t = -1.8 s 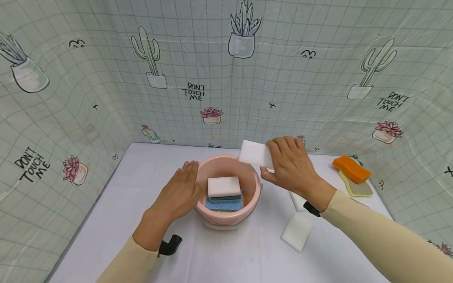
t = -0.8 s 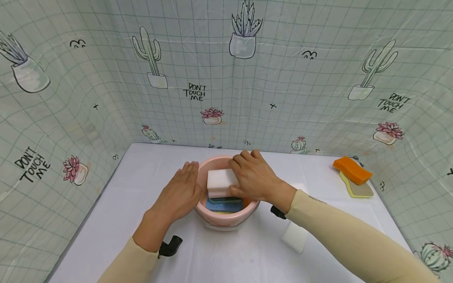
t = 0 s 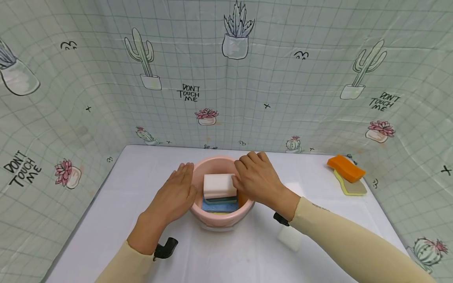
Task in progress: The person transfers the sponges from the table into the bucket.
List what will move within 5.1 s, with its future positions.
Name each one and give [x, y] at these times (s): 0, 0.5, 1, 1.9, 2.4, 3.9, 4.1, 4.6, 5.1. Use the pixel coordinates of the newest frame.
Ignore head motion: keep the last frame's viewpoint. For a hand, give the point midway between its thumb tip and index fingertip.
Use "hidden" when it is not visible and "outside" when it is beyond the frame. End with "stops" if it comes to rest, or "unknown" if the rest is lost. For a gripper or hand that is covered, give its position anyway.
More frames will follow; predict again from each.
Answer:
orange sponge: [346, 168] [346, 168] [346, 168] [342, 167] [342, 166] [225, 164] [220, 183] [221, 202] [222, 204]
right hand: [239, 171] [246, 170] [285, 159] [350, 174] [349, 176] [237, 167] [231, 182] [231, 191] [237, 184]

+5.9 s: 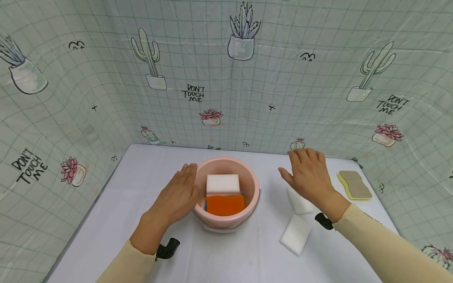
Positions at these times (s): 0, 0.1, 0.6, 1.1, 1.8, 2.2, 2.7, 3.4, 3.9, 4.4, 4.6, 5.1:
yellow and gray scouring sponge: [355, 185] [355, 185] [355, 185] [343, 178] [348, 180] [336, 173] [321, 168] [286, 159] [264, 153] [231, 160] [223, 169] [219, 178]
right hand: [287, 163] [298, 163] [344, 173] [354, 182] [356, 190] [349, 183] [333, 176] [300, 163] [280, 156] [244, 161] [235, 168] [227, 178]

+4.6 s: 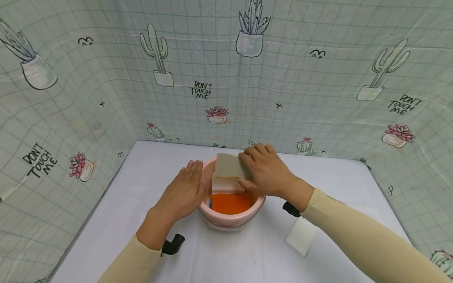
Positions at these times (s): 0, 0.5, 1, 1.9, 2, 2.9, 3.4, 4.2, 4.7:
yellow and gray scouring sponge: [230, 167] [225, 177] stops
white rectangular sponge: [301, 237] [301, 237] [301, 237] [301, 237] [301, 237] [290, 216] [289, 177] [272, 150] [253, 156]
right hand: [241, 167] [233, 176] [236, 177] [290, 191] [295, 199] [300, 209] [303, 179] [286, 155] [267, 160]

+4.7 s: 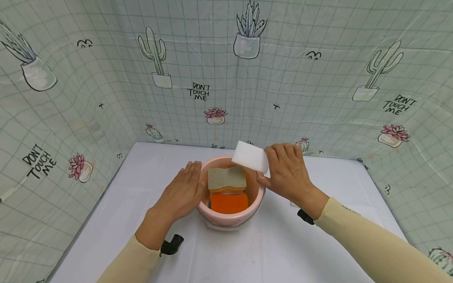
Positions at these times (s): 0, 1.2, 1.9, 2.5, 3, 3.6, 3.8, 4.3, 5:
white rectangular sponge: [251, 156] [231, 196] [228, 200] stops
white rectangular sponge: [294, 204] [294, 204] [294, 204] [294, 204] [294, 204] [294, 204] [294, 204] [294, 204] [301, 178]
right hand: [265, 160] [242, 191] [243, 191] [249, 187] [269, 172] [313, 183] [311, 182] [302, 184] [306, 178]

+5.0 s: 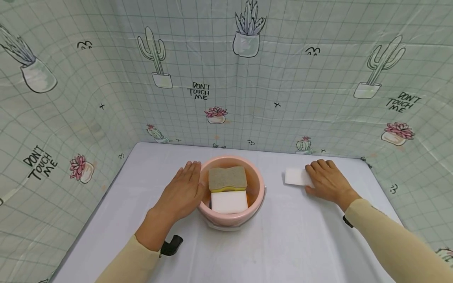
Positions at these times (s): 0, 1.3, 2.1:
white rectangular sponge: [298, 177] [276, 151] [226, 196]
right hand: [308, 177] [290, 155] [241, 194]

